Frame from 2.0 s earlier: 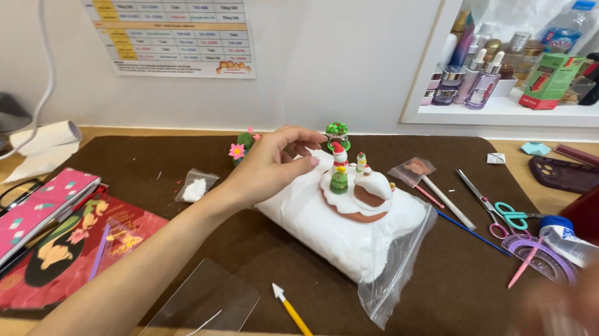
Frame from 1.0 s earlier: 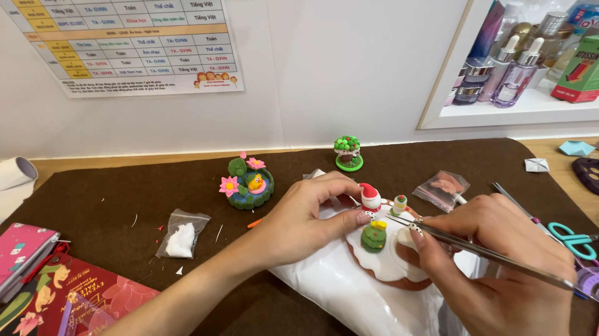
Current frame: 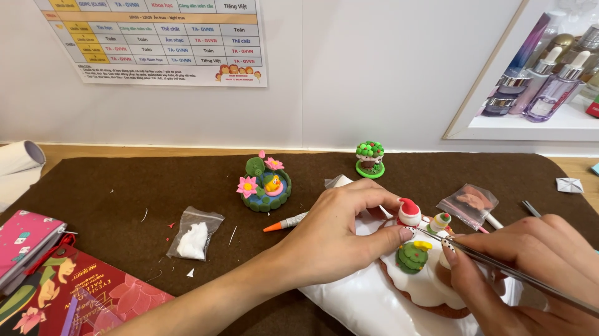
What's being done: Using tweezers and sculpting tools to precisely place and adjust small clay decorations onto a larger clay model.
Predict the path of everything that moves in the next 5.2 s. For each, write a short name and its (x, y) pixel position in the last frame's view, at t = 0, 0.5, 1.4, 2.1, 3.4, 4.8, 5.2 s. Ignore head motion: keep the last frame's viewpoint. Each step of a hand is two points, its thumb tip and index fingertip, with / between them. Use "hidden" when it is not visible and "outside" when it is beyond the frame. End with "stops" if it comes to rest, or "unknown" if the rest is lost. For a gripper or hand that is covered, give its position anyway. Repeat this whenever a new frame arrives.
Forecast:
metal tweezers: (505, 269) (505, 269) (510, 264) (512, 268) (522, 283) (527, 270) (519, 264)
left hand: (409, 230)/(413, 217) (410, 231)/(413, 218) (410, 232)/(414, 216) (407, 230)/(415, 217) (429, 235)/(421, 213) (422, 225)/(409, 201) (420, 227)/(407, 226)

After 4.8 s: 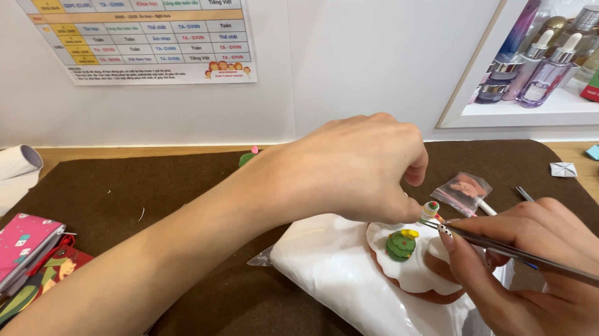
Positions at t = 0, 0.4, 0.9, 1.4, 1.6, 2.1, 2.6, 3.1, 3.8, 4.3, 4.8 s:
metal tweezers: (515, 252) (508, 247) (510, 245) (510, 246) (512, 246) (542, 229) outside outside (594, 158) (508, 178) (467, 189)
left hand: (412, 213)/(401, 190) (410, 214)/(398, 214) (412, 213)/(409, 209) (411, 215)/(411, 208) (409, 215)/(410, 209) (418, 200)/(413, 176) outside outside outside/(291, 302) (385, 234)/(384, 207) (398, 229)/(401, 212)
right hand: (445, 226)/(451, 225) (445, 222)/(446, 221) (445, 222)/(445, 220) (446, 222)/(444, 221) (446, 225)/(445, 222) (512, 226)/(507, 224) outside outside outside/(568, 140) (476, 207)/(458, 203) (445, 205)/(432, 210)

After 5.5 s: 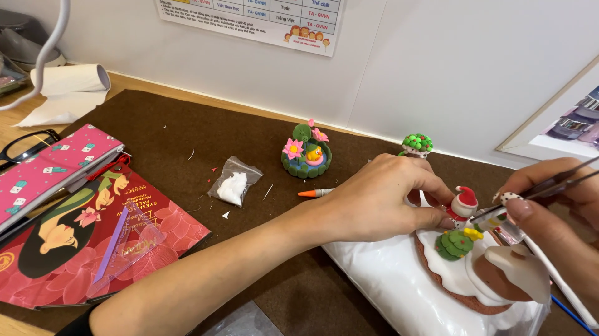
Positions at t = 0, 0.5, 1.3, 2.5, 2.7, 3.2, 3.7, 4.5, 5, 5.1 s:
metal tweezers: (535, 192) (535, 187) (544, 196) (548, 201) (551, 202) (548, 202) (552, 208) stops
right hand: (513, 201)/(507, 196) (499, 202)/(496, 195) (501, 206)/(504, 200) (501, 210)/(502, 208) (507, 207)/(507, 206) (501, 211)/(502, 212) (506, 212)/(506, 212) (507, 213)/(504, 217) (506, 213)/(504, 223) (503, 214)/(501, 222)

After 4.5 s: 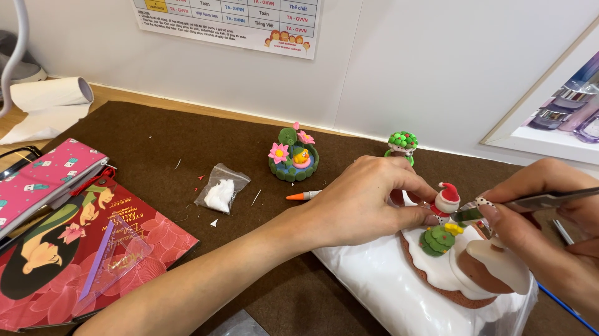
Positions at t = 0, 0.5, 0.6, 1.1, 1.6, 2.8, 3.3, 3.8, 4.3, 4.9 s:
metal tweezers: (528, 203) (529, 205) (528, 205) outside outside outside outside outside (580, 279) (567, 274)
plastic bag of white clay: (421, 282) (421, 282) (421, 282) (421, 282) (421, 282) (426, 256) (420, 261) stops
clay Christmas scene model: (460, 254) (460, 254) (460, 254) (460, 254) (460, 254) (428, 241) (436, 249) stops
left hand: (439, 219)/(447, 205) (439, 219)/(445, 205) (439, 220)/(445, 205) (425, 205)/(425, 188) (407, 179)/(391, 195) (398, 188)/(425, 151) (329, 240)/(335, 204) (506, 228)/(488, 188) (499, 229)/(479, 204) (503, 231)/(483, 224)
right hand: (486, 208)/(484, 212) (485, 207)/(484, 217) (482, 208)/(481, 217) (580, 187)/(577, 185) outside outside (588, 319)/outside outside (544, 268)/(547, 270) (536, 262)/(545, 270)

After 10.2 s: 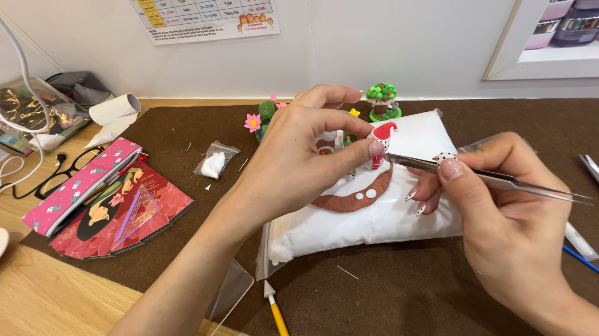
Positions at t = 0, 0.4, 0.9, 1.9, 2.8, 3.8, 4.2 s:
metal tweezers: (489, 178) (488, 178) (488, 179) (505, 165) hidden (476, 161) (474, 164)
clay Christmas scene model: (351, 175) (351, 175) (351, 175) (351, 175) (351, 175) (359, 166) (359, 163)
left hand: (377, 145)/(376, 147) (377, 146)/(376, 147) (377, 146)/(376, 147) (385, 135)/(382, 129) outside (373, 179)/(361, 147) (365, 177)/(361, 149)
right hand: (447, 162)/(455, 177) (445, 163)/(455, 177) (447, 165)/(454, 179) (479, 148)/(480, 171) unknown

